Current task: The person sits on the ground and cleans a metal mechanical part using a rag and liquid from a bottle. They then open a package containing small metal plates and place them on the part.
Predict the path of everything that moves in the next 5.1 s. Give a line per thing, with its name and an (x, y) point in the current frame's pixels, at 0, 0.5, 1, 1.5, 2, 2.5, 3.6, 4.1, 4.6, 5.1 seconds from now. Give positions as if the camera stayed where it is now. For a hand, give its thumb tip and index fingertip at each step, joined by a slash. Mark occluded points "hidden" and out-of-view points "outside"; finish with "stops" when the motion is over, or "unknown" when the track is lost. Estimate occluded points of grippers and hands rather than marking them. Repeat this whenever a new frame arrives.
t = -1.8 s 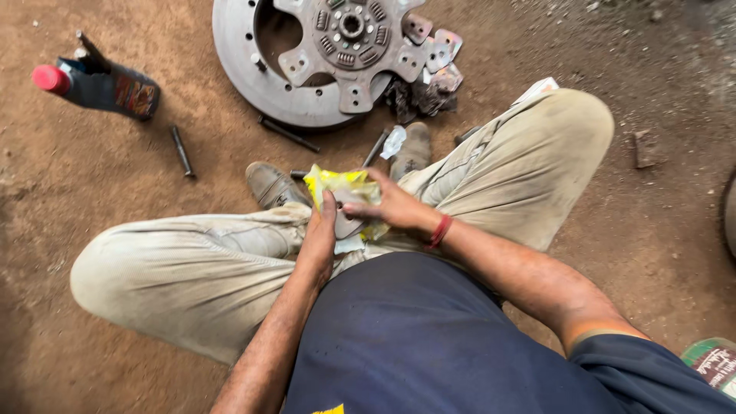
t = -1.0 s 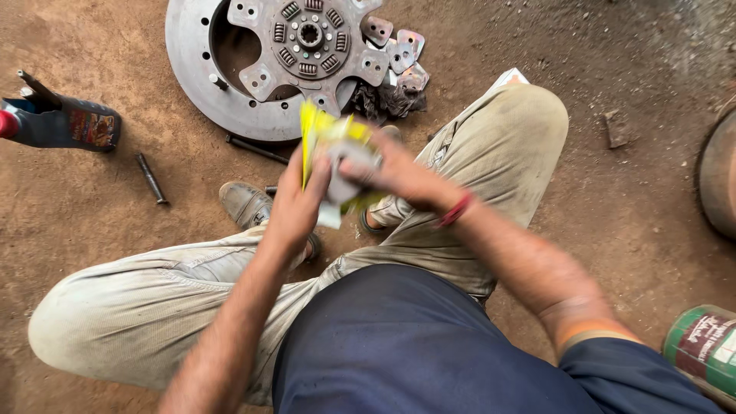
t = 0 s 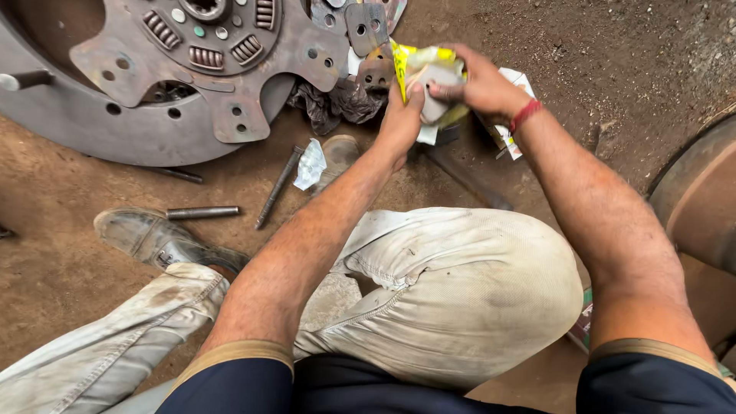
yellow and white plastic wrapper: (423, 69) (415, 52) (472, 29) (449, 55) stops
stack of small metal plates: (435, 92) (429, 52) (457, 54) (434, 51) (430, 52) (431, 63) (430, 56) (447, 77) (412, 148) (412, 148)
left hand: (421, 84)/(411, 71) (436, 109)/(419, 92) (338, 191)/(346, 190) (319, 210)/(328, 210) (320, 210)/(327, 209) (325, 215)/(329, 211) (325, 218)/(327, 212) (342, 212)/(340, 203) (150, 276)/(143, 248) (64, 380)/(43, 343)
right hand: (431, 91)/(435, 50) (440, 51)/(451, 9) (450, 69)/(441, 32) (431, 72)/(442, 24) (425, 75)/(426, 16) (436, 96)/(424, 38) (438, 74)/(423, 55) (443, 98)/(447, 64) (507, 159)/(518, 107) (271, 305)/(254, 280)

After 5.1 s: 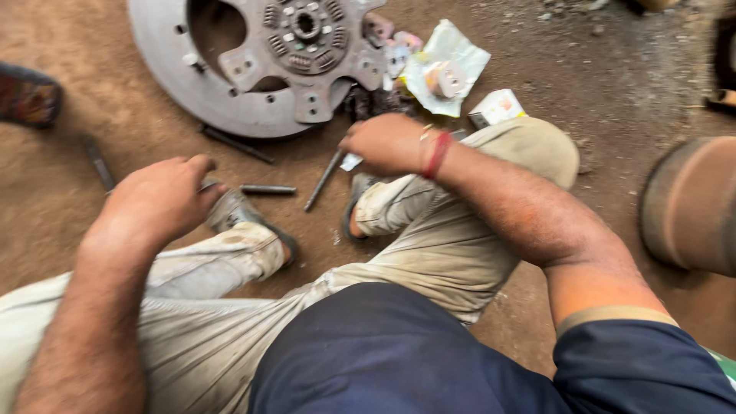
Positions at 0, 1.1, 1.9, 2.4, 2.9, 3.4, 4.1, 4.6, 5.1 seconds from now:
dark dirty rag: (377, 101) (377, 113) (365, 95) (287, 127) (371, 38) (348, 22) (304, 102) (290, 167) (326, 142)
long dark hex bolt: (237, 144) (237, 144) (237, 144) (237, 144) (237, 144) (257, 162) (244, 97) (225, 131) (187, 153)
left hand: (224, 186)/(209, 165) (230, 171)/(208, 157) (237, 157)/(218, 138) (271, 132)/(274, 120) (240, 129)/(225, 130) (262, 162)/(246, 172) (234, 92)/(241, 104) (217, 111)/(247, 117) (97, 136)/(143, 128)
right hand: (365, 164)/(354, 148) (387, 136)/(395, 118) (372, 106)/(375, 95) (291, 131)/(278, 98) (357, 50)/(356, 51) (335, 45)/(339, 42) (322, 112)/(291, 61) (285, 171)/(268, 165) (323, 125)/(307, 135)

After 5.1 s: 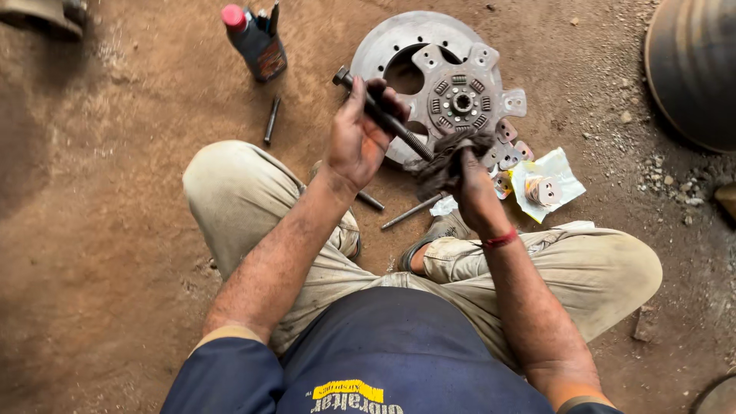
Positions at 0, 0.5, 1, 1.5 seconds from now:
dark dirty rag: (451, 163) (429, 178) (460, 150) (424, 174)
long dark hex bolt: (384, 116) (387, 135) (387, 133) (408, 139)
left hand: (351, 79)/(378, 87) (358, 89)/(364, 122) (350, 83)/(373, 108) (421, 124)/(438, 132)
right hand: (462, 147)/(442, 152) (438, 165)/(423, 157) (451, 157)/(447, 162) (421, 175)/(420, 165)

